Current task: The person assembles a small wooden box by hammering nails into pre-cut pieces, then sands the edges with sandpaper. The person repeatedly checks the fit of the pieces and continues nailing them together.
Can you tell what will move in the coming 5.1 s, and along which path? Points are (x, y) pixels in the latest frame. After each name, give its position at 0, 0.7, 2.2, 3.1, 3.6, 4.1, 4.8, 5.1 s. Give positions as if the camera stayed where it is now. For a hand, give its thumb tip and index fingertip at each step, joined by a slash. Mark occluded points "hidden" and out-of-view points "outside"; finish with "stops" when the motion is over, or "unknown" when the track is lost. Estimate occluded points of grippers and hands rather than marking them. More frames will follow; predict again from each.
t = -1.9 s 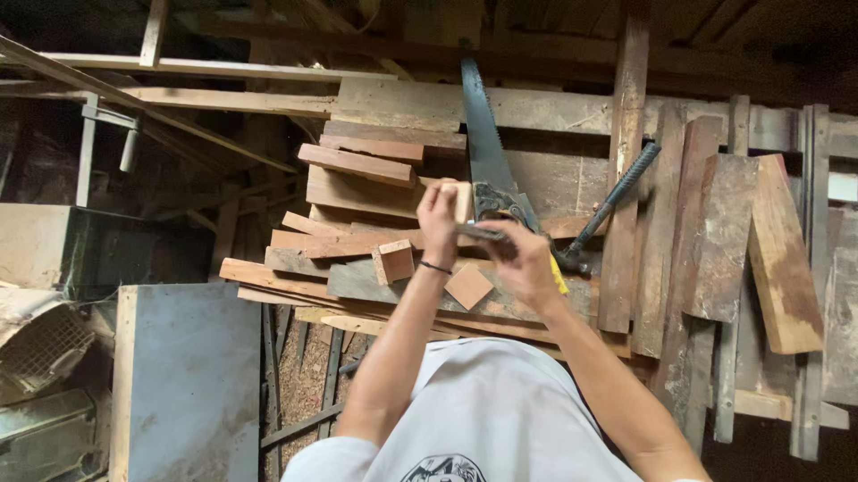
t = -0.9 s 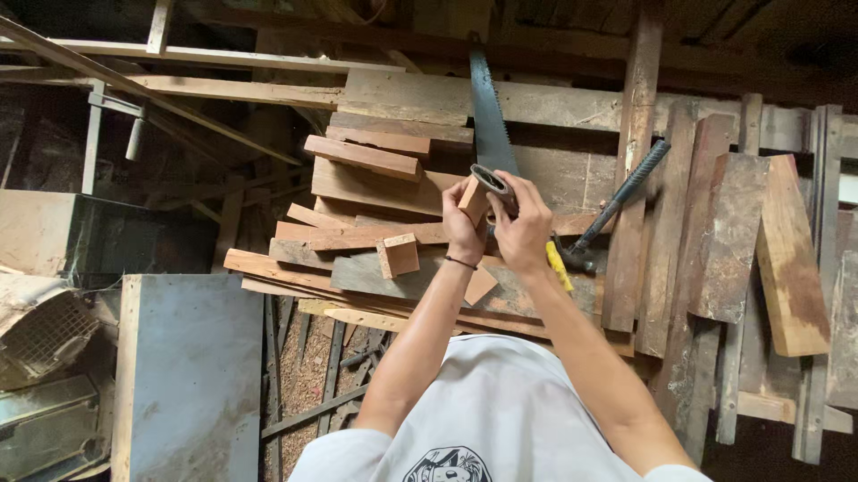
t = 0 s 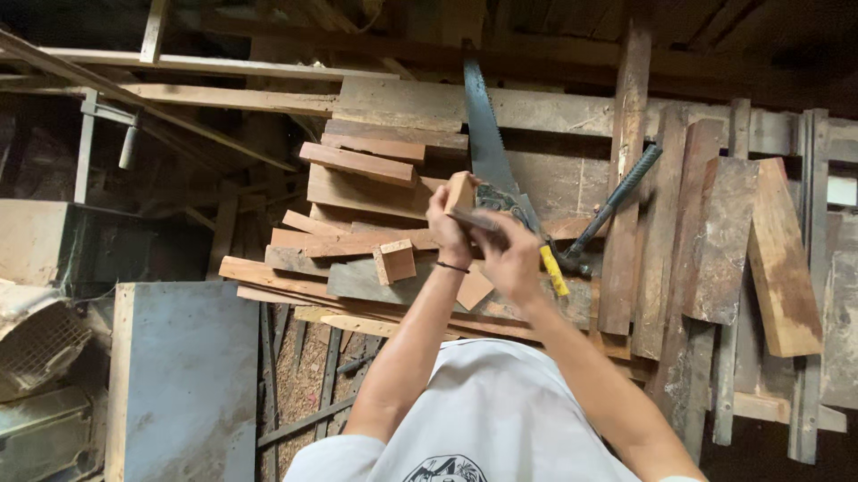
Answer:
small square wooden panel: (460, 194) (470, 205) (447, 196) (445, 239) (449, 244) (454, 216) (406, 225) (410, 229)
partly assembled wooden box: (394, 261) (394, 261) (394, 261) (394, 261) (398, 244) (396, 211) (371, 239) (375, 248)
reddish sandpaper roll: (477, 222) (497, 185) (505, 213) (563, 204) stops
left hand: (443, 193)/(468, 180) (463, 193)/(470, 178) (433, 181)/(440, 183) (449, 234)/(446, 223) (386, 241)/(383, 232) (388, 230)/(381, 223) (373, 245)/(366, 235) (376, 250)/(365, 247)
right hand: (481, 221)/(481, 202) (496, 195)/(501, 172) (513, 242)/(513, 220) (449, 258)/(448, 222) (453, 255)/(451, 222) (455, 228)/(458, 195) (410, 230)/(410, 209) (414, 236)/(412, 223)

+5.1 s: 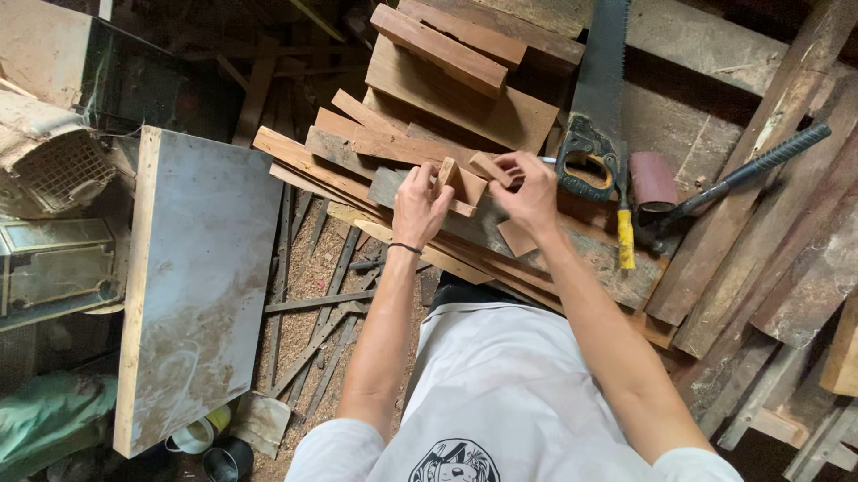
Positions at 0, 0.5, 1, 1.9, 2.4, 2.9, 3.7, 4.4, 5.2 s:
small square wooden panel: (491, 170) (461, 189) (458, 189) (470, 181) (469, 170) (468, 162) (479, 153) (458, 181) (462, 186)
partly assembled wooden box: (460, 186) (435, 195) (438, 198) (440, 197) (435, 189) (434, 188) (452, 196) (440, 198) (443, 197)
left hand: (447, 185)/(435, 178) (433, 194)/(424, 180) (425, 183)/(433, 164) (429, 189)/(429, 171) (425, 189)/(418, 168) (425, 197)/(414, 162) (442, 202)/(432, 164) (454, 213)/(439, 159) (459, 195)/(446, 166)
right hand: (493, 180)/(495, 164) (463, 200)/(467, 182) (463, 197)/(464, 177) (463, 199)/(473, 173) (460, 201)/(474, 146) (466, 193)/(472, 138) (476, 177)/(483, 141) (462, 204)/(458, 160) (464, 211)/(463, 165)

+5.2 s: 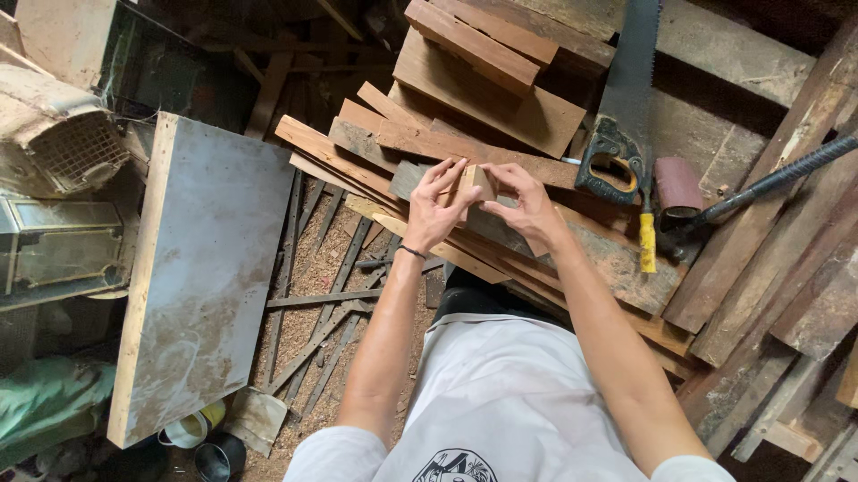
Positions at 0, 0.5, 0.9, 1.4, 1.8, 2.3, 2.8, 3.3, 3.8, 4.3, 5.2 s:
small square wooden panel: (480, 185) (478, 189) (479, 190) (606, 212) (669, 259) (728, 314) (855, 406) outside outside outside outside
partly assembled wooden box: (460, 194) (458, 197) (460, 211) (577, 237) (628, 281) (677, 323) (793, 405) outside outside outside outside
left hand: (477, 193)/(464, 164) (470, 187)/(454, 166) (467, 189)/(457, 169) (571, 246)/(586, 206) (608, 293)/(647, 237) (659, 333)/(701, 286) (794, 423)/(824, 372) outside outside outside outside
right hand: (481, 210)/(482, 163) (476, 215)/(478, 171) (492, 194)/(491, 170) (582, 258)/(605, 193) (664, 305)/(694, 236) (695, 349)/(747, 305) (833, 437)/(855, 389) outside outside outside outside

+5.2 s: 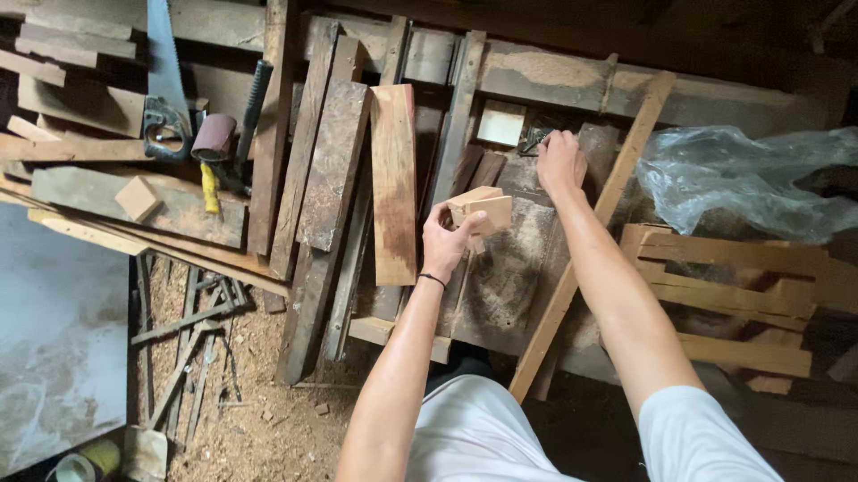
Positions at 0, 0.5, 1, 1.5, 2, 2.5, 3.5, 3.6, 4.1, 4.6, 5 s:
small square wooden panel: (488, 213) (515, 226) (513, 225) (511, 227) (513, 228) (505, 231) (508, 209) stops
partly assembled wooden box: (469, 208) (509, 245) (517, 246) (517, 248) (518, 249) (510, 235) stops
black claw hammer: (248, 127) (248, 127) (248, 127) (248, 127) (248, 127) (248, 127) (247, 125) (260, 124) (279, 148) (461, 235) (570, 225)
small metal nail: hidden hidden hidden hidden hidden hidden hidden hidden (194, 177) (350, 193) (476, 206)
left hand: (483, 217)/(461, 204) (506, 232)/(487, 222) (509, 246)/(493, 214) (506, 251)/(490, 217) (503, 252)/(493, 218) (483, 251)/(465, 211) (225, 158)/(229, 150) (228, 156)/(235, 153) (181, 168)/(178, 156) (348, 186)/(345, 172) (475, 210)/(474, 201)
right hand: (538, 145)/(546, 144) (532, 208)/(535, 204) (526, 219)/(533, 215) (526, 222)/(532, 217) (529, 225)/(535, 221) (522, 214)/(528, 207) (246, 124)/(222, 103) (254, 127)/(243, 111) (280, 150)/(279, 141) (438, 213)/(446, 229) (543, 204)/(561, 208)

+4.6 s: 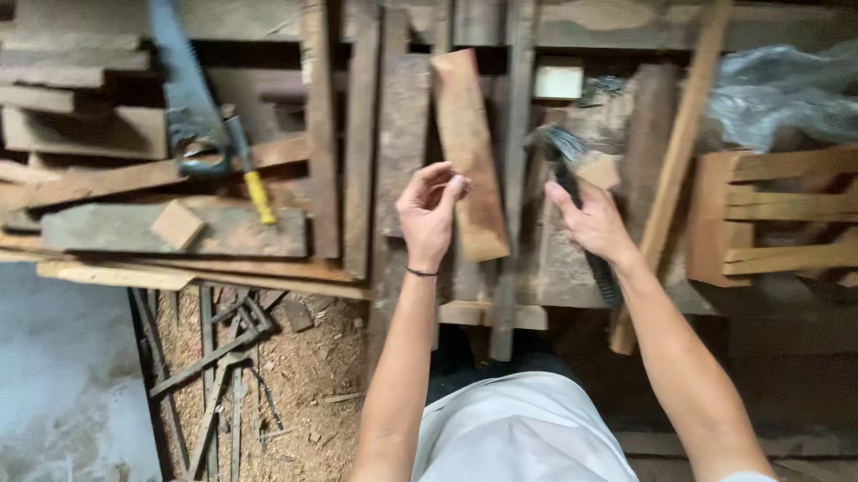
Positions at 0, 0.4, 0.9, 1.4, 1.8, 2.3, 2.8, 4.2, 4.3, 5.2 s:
small square wooden panel: (598, 171) (598, 171) (604, 176) (606, 177) (607, 178) (608, 178) (605, 177) (609, 174) (609, 175) (631, 170)
black claw hammer: (578, 208) (651, 180) (631, 191) (623, 197) (621, 199) (623, 198) (623, 196) (618, 185) (619, 185) (645, 212)
small metal nail: (441, 189) (570, 177) (587, 168) hidden hidden hidden hidden hidden hidden (595, 167)
left hand: (458, 180)/(451, 165) (570, 181)/(567, 172) (586, 168)/(581, 153) (591, 172)/(591, 164) (589, 174)/(590, 163) (584, 172)/(586, 162) (560, 188)/(562, 174) (570, 191)/(563, 172) (570, 191)/(564, 172) (594, 164)/(592, 155)
right hand: (552, 190)/(558, 205) (631, 161)/(648, 163) (616, 174)/(635, 181) (614, 179)/(626, 185) (610, 179)/(621, 190) (612, 181)/(626, 190) (613, 173)/(624, 170) (604, 168)/(622, 181) (603, 168)/(622, 181) (643, 185)/(647, 211)

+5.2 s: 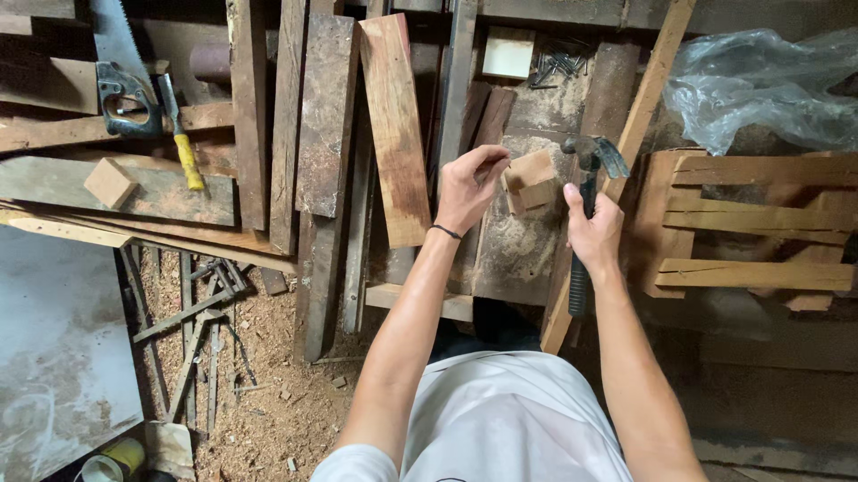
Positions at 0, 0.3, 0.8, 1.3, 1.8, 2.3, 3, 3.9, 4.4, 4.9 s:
black claw hammer: (586, 214) (581, 219) (573, 221) (573, 225) (568, 191) (565, 186) (564, 186) (558, 210) (562, 210) (553, 194)
small metal nail: (508, 163) (512, 160) hidden hidden hidden hidden hidden (491, 165) (488, 165) (505, 185)
left hand: (507, 160)/(505, 150) (510, 161)/(510, 150) (506, 162)/(506, 153) (506, 168)/(508, 158) (502, 164)/(499, 146) (498, 161)/(495, 147) (501, 170)/(509, 158) (490, 170)/(483, 155) (492, 169)/(480, 158) (507, 187)/(488, 183)
right hand: (567, 187)/(573, 215) (562, 193)/(568, 219) (550, 199)/(560, 224) (550, 203)/(560, 229) (541, 169)/(555, 172) (531, 172)/(549, 165) (530, 171)/(546, 164) (534, 191)/(545, 196) (530, 186)/(549, 182) (521, 178)/(545, 173)

